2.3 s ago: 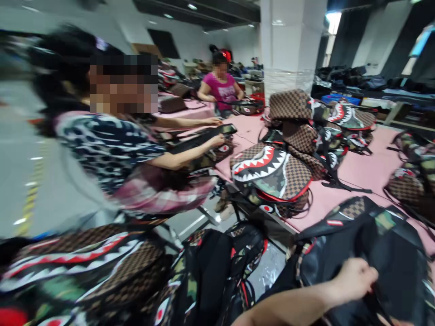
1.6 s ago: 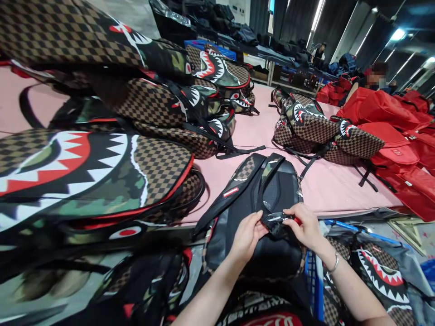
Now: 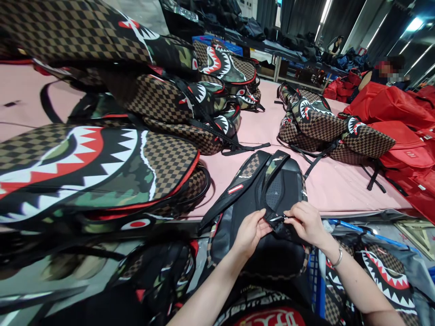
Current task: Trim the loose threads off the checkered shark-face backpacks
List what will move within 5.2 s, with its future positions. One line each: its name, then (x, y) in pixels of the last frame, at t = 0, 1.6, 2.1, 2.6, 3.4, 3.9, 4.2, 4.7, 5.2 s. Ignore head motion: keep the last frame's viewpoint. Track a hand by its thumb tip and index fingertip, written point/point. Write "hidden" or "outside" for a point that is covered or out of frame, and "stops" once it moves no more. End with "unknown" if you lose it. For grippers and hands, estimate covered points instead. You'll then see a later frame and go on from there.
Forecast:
checkered shark-face backpack: (262, 214) (259, 213) (240, 226) (250, 231) (258, 221) (259, 221) (261, 219) (257, 219) (256, 223)
red-handled thread snips: (284, 217) hidden hidden (281, 261) (256, 236) (261, 232) (260, 233) (261, 232) (263, 228)
left hand: (267, 210)/(266, 215) (261, 219)/(265, 222) (241, 259)/(258, 246) (185, 236)/(193, 233) (239, 242)/(238, 252) (239, 238)/(240, 250) (242, 237)/(243, 244) (249, 246)/(255, 248) (231, 237)/(234, 231)

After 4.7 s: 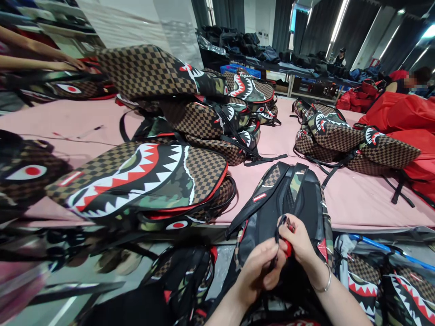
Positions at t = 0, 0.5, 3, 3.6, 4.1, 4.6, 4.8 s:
checkered shark-face backpack: (283, 223) (282, 227) (283, 235) (275, 227) (283, 222) stops
red-handled thread snips: (287, 235) (288, 232) (315, 259) (306, 243) (318, 232) (312, 228) (310, 228)
left hand: (278, 247)/(282, 250) (261, 238)/(262, 234) (290, 222)/(285, 219) (286, 224)/(282, 223) (305, 224)/(292, 218) (307, 238)/(301, 236) (305, 239)/(302, 238)
right hand: (277, 226)/(279, 230) (287, 234)/(285, 230) (306, 256)/(301, 250) (300, 232)/(291, 228) (311, 227)/(312, 235) (299, 221)/(305, 231) (296, 224)/(305, 231)

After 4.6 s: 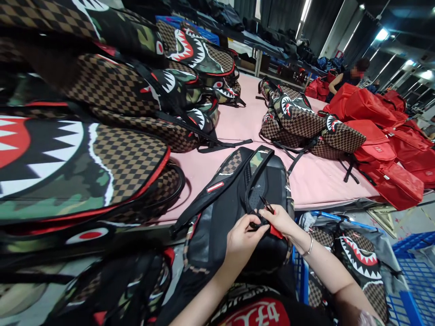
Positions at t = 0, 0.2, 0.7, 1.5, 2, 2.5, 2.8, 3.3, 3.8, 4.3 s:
red-handled thread snips: (271, 216) (269, 216) (268, 216) (273, 219) (281, 220) (282, 221) (284, 222) (283, 229) (282, 227) (280, 226)
left hand: (265, 226)/(260, 225) (264, 228)/(261, 227) (264, 230)/(258, 232) (263, 227)/(264, 223) (262, 227)/(263, 224) (262, 227)/(264, 227) (266, 229)/(262, 232) (265, 231)/(265, 229) stops
right hand: (258, 210)/(265, 219) (255, 213)/(265, 219) (252, 217)/(262, 222) (267, 221)/(268, 222) (280, 223)/(278, 217) (282, 222)/(280, 221) (282, 223)/(281, 218) (280, 231)/(279, 228) (278, 229)/(278, 228) (276, 228)/(276, 227)

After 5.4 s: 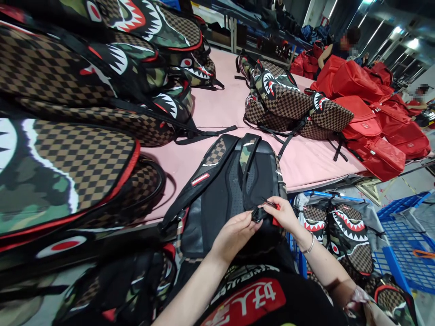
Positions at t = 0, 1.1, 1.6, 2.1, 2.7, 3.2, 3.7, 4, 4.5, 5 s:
checkered shark-face backpack: (233, 197) (234, 196) (233, 197) (234, 197) (234, 197) (232, 203) (233, 208) (224, 206) (220, 207) (214, 211)
red-handled thread snips: (273, 206) (277, 211) (275, 216) (273, 217) (272, 218) (284, 212) (236, 210) (203, 208) (189, 214) (178, 210)
left hand: (255, 216)/(259, 212) (255, 214)/(261, 207) (253, 210)/(256, 210) (256, 213)/(255, 217) (256, 211)/(259, 214) (230, 225)/(229, 218) (153, 219)/(156, 215) (151, 209)/(166, 202) (144, 217)/(144, 217) (150, 218)/(143, 223)
right hand: (264, 208)/(264, 206) (275, 212)/(273, 210) (275, 219)/(272, 216) (272, 222)/(269, 217) (273, 222)/(269, 217) (281, 212)/(280, 208) (226, 217)/(225, 208) (189, 214)/(187, 206) (183, 216)/(169, 213) (162, 210)/(170, 215)

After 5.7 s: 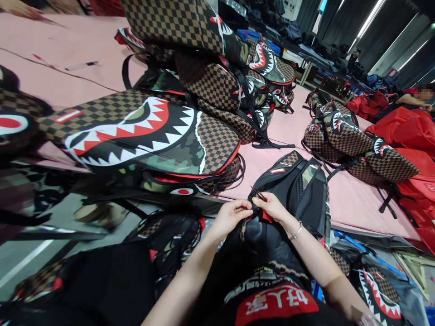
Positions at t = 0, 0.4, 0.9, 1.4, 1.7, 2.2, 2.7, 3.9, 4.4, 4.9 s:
checkered shark-face backpack: (288, 212) (288, 212) (290, 208) (291, 207) (291, 206) (291, 206) (293, 204) (296, 206) stops
red-handled thread snips: (263, 203) (265, 207) (268, 213) (271, 214) (271, 213) (274, 211) (267, 208) (276, 220) (273, 216) (267, 218)

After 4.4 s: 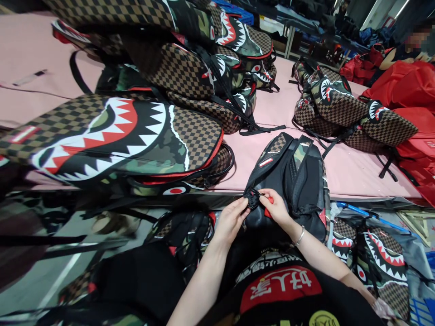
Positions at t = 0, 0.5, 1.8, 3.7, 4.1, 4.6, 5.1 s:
checkered shark-face backpack: (288, 187) (289, 187) (286, 190) (282, 195) (283, 193) (296, 192) (296, 189)
red-handled thread snips: (266, 199) (260, 201) (258, 205) (328, 218) (326, 216) (351, 198) (325, 163)
left hand: (248, 202)/(249, 200) (248, 201)/(248, 201) (242, 199)/(241, 200) (232, 195)/(224, 186) (256, 164)/(253, 161) (282, 172)/(279, 180) unknown
right hand: (259, 199)/(258, 196) (254, 197)/(254, 198) (259, 205)/(256, 204) (326, 212)/(320, 216) (324, 210)/(317, 214) (342, 193)/(334, 190) (313, 158)/(315, 150)

